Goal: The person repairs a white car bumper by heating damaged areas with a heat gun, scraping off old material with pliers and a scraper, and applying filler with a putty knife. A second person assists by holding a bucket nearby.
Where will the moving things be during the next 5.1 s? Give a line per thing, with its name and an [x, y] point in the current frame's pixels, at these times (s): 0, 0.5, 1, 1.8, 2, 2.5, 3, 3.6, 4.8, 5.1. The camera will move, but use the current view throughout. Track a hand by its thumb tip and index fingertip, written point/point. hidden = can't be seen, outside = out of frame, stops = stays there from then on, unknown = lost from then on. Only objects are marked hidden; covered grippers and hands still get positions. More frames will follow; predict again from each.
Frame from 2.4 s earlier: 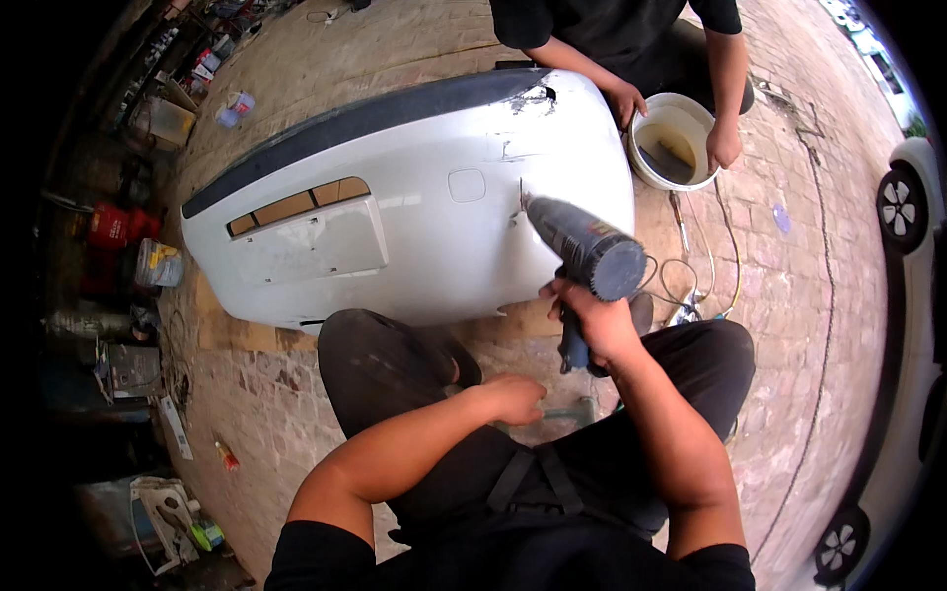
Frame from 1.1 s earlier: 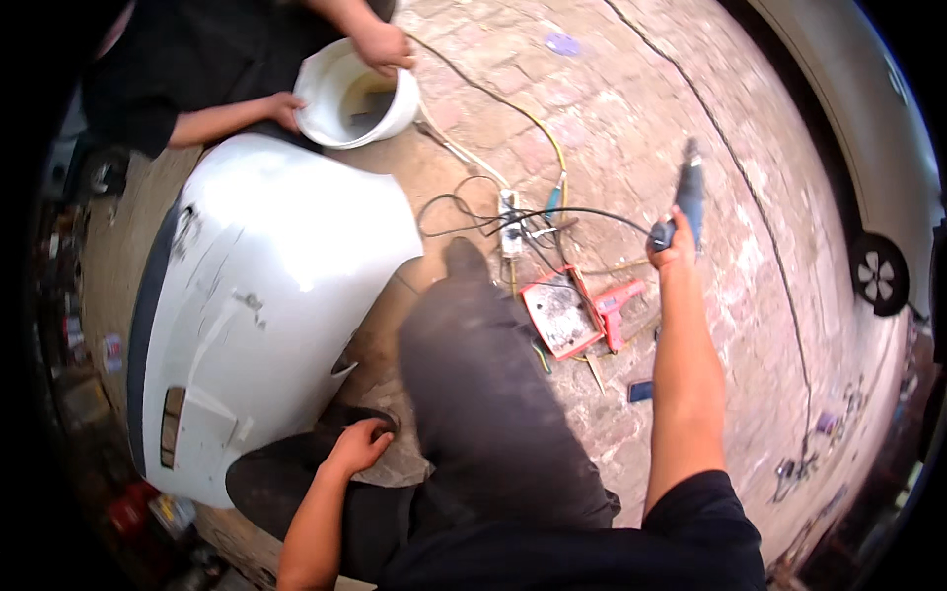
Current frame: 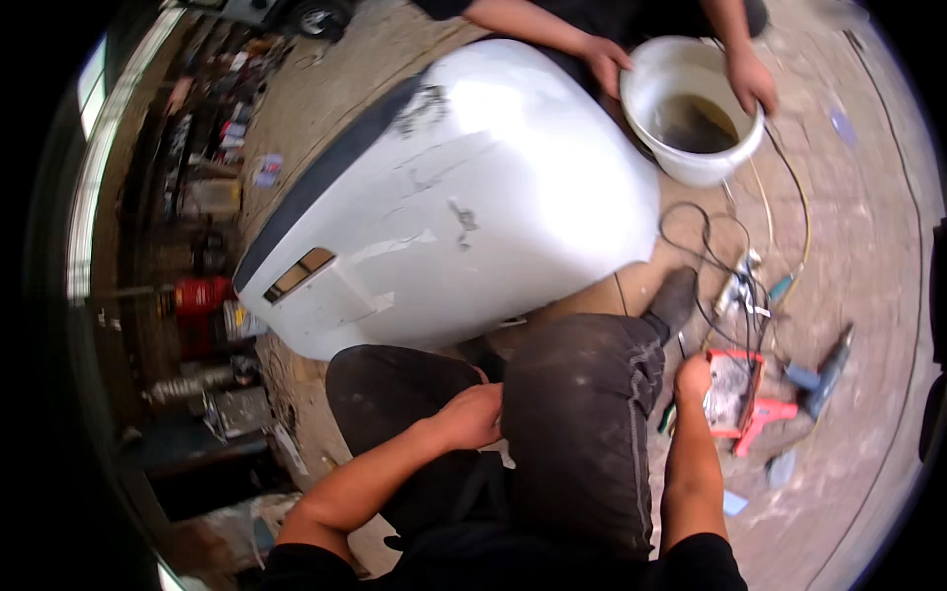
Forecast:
thin flat metal blade: [682, 347] [653, 334] [556, 292] [488, 229] [488, 232] [481, 229] [480, 228] [483, 225] [487, 203] [490, 197]
left hand: [515, 426]/[522, 403] [514, 387]/[512, 365] [523, 415]/[526, 394] [523, 418]/[525, 395] [524, 421]/[524, 400] [526, 423]/[527, 402] [527, 422]/[528, 402] [527, 422]/[529, 401] [535, 410]/[537, 390] [497, 344]/[495, 325]
right hand: [692, 359]/[691, 364] [712, 366]/[713, 368] [556, 314]/[558, 313] [498, 250]/[499, 280] [498, 256]/[497, 285] [491, 251]/[493, 280] [489, 250]/[492, 279] [490, 249]/[493, 278] [489, 213]/[509, 252] [492, 206]/[511, 247]

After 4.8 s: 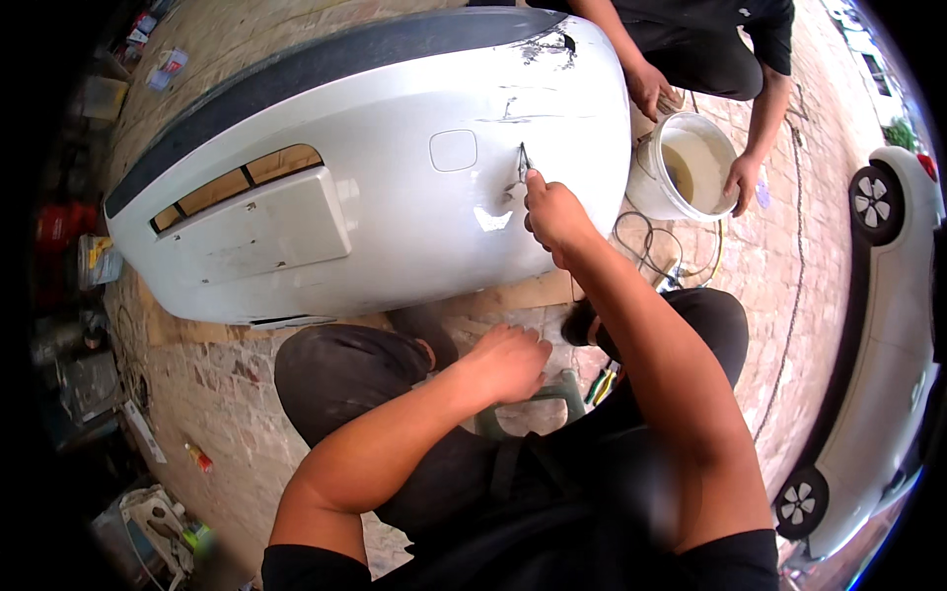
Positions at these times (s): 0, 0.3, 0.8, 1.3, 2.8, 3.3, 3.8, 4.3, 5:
thin flat metal blade: [525, 161] [528, 156] [522, 154] [524, 154] [528, 159] [527, 169] [529, 180] [539, 179] [539, 204]
left hand: [537, 377]/[530, 358] [524, 307]/[513, 288] [392, 100]/[366, 66] [396, 98]/[375, 65] [404, 101]/[378, 67] [405, 100]/[376, 67] [409, 99]/[380, 65] [404, 102]/[373, 68] [398, 104]/[366, 70]
right hand: [530, 171]/[526, 215] [533, 166]/[528, 210] [526, 163]/[524, 203] [532, 166]/[532, 204] [531, 179]/[535, 195] [536, 195]/[533, 200] [535, 202]/[538, 215] [548, 193]/[559, 231] [543, 223]/[545, 247]

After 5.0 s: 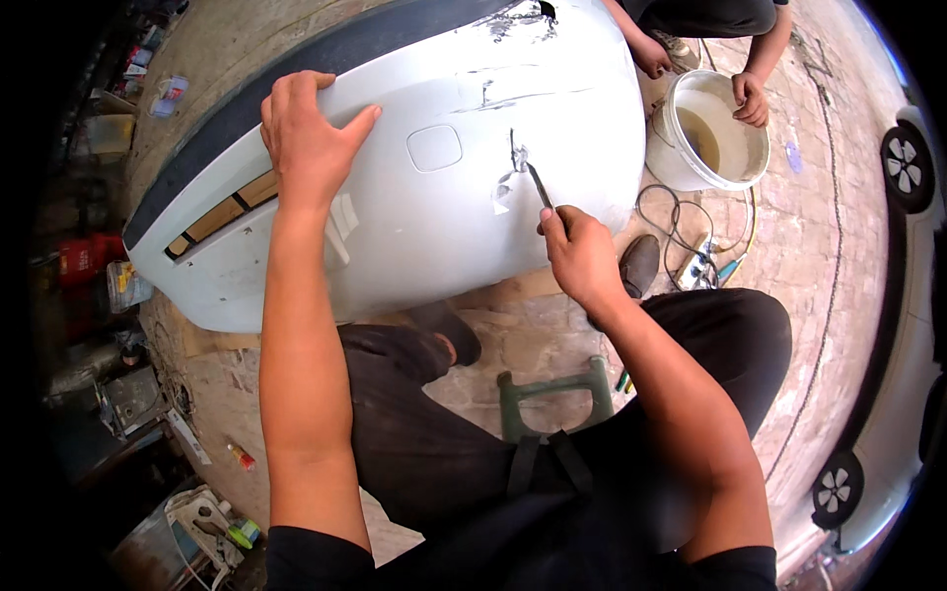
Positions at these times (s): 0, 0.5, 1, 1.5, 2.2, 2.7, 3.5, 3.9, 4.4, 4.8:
thin flat metal blade: [540, 191] [534, 164] [524, 161] [515, 150] [518, 146] [532, 169] [831, 154] [648, 346] hidden hidden
teal-handled scraper tool: [728, 270] [728, 270] [728, 270] [728, 270] [728, 270] [728, 270] [728, 270] [728, 270] [714, 267] [754, 286]
left hand: [369, 108]/[329, 81] [369, 94]/[324, 83] [378, 100]/[329, 79] [383, 96]/[335, 78] [383, 98]/[336, 76] [390, 97]/[341, 72] [361, 99]/[318, 77] [365, 129]/[337, 105] [532, 364]/[533, 336] [441, 311]/[430, 286]
right hand: [545, 212]/[552, 236] [547, 184]/[536, 215] [536, 179]/[521, 216] [521, 159]/[514, 186] [524, 152]/[519, 191] [540, 179]/[537, 219] [819, 196]/[774, 200] [648, 351]/[637, 361] [700, 283]/[706, 275] [744, 273]/[743, 278]

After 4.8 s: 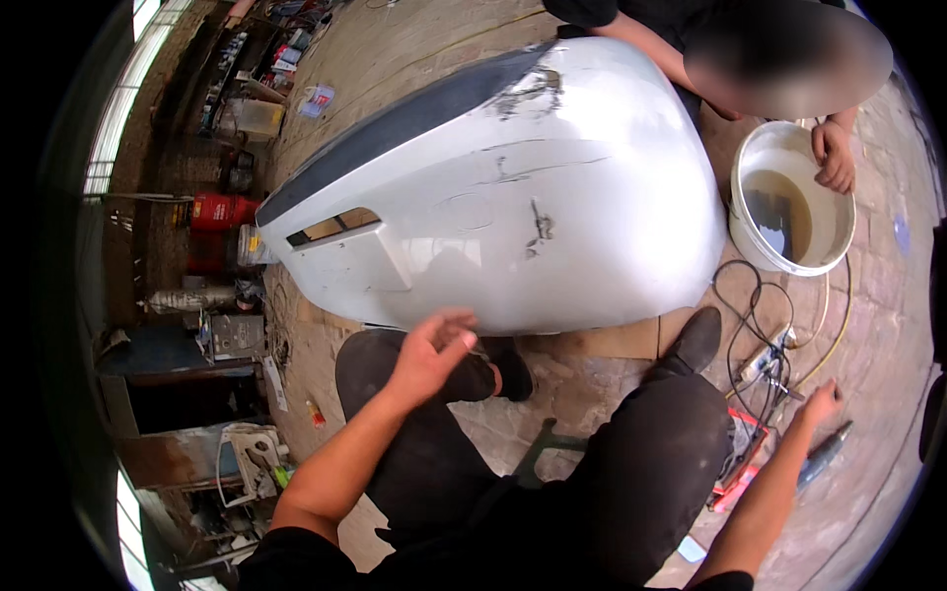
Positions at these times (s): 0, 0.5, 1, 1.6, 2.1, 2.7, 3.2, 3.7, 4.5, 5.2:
teal-handled scraper tool: [836, 392] [664, 325] [561, 237] [550, 226] [551, 222] [540, 218] [538, 251] [543, 233] [541, 249] [541, 260]
left hand: [469, 340]/[470, 317] [392, 211]/[381, 200] [435, 201]/[413, 212] [434, 201]/[406, 220] [434, 201]/[405, 220] [434, 204]/[402, 222] [436, 205]/[404, 222] [432, 205]/[399, 223] stops
right hand: [830, 374]/[829, 379] [680, 355]/[687, 293] [568, 249]/[586, 219] [556, 235]/[576, 216] [558, 232]/[576, 214] [549, 223]/[568, 231] [551, 261]/[570, 256] [552, 245]/[572, 224] [555, 264]/[574, 251] [557, 271]/[576, 265]

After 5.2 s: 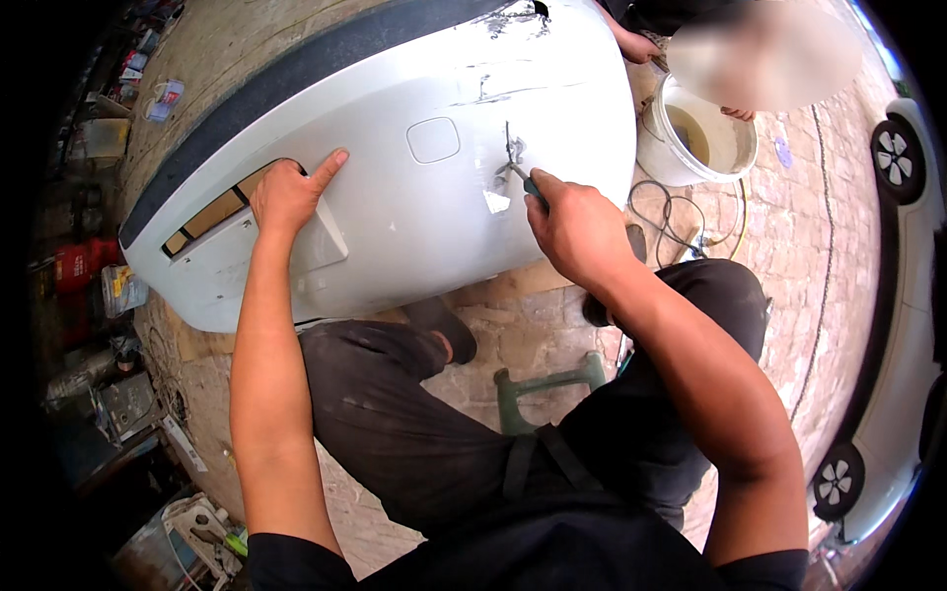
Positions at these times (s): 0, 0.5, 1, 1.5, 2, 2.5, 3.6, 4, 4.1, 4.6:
teal-handled scraper tool: [531, 186] [527, 171] [530, 196] [524, 189] [526, 163] [533, 161] [532, 151] [521, 147] [527, 150] [525, 182]
right hand: [532, 201]/[544, 194] [524, 178]/[538, 193] [532, 207]/[543, 201] [528, 214]/[534, 185] [527, 180]/[537, 161] [534, 176]/[544, 158] [533, 166]/[545, 158] [516, 158]/[532, 164] [522, 162]/[536, 162] [524, 202]/[539, 198]

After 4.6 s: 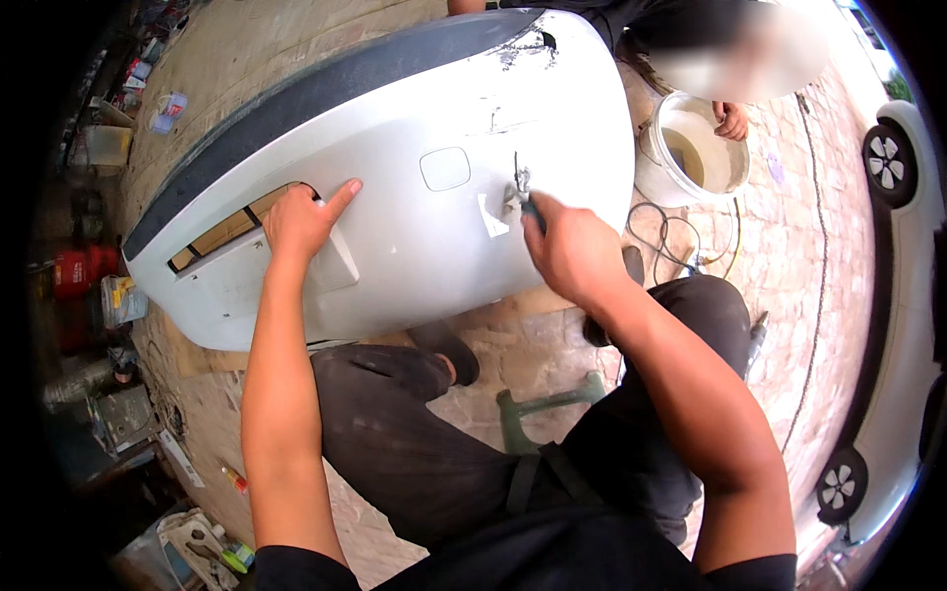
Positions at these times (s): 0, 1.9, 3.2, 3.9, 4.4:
teal-handled scraper tool: [530, 210] [597, 323] [614, 305] [762, 328] [619, 443]
left hand: [357, 191]/[314, 215] [510, 260]/[511, 199] [474, 257]/[474, 197] [512, 233]/[496, 195] [492, 283]/[501, 250]
right hand: [529, 229]/[543, 225] [605, 336]/[616, 331] [617, 318]/[625, 309] [749, 327]/[743, 334] [616, 440]/[611, 447]

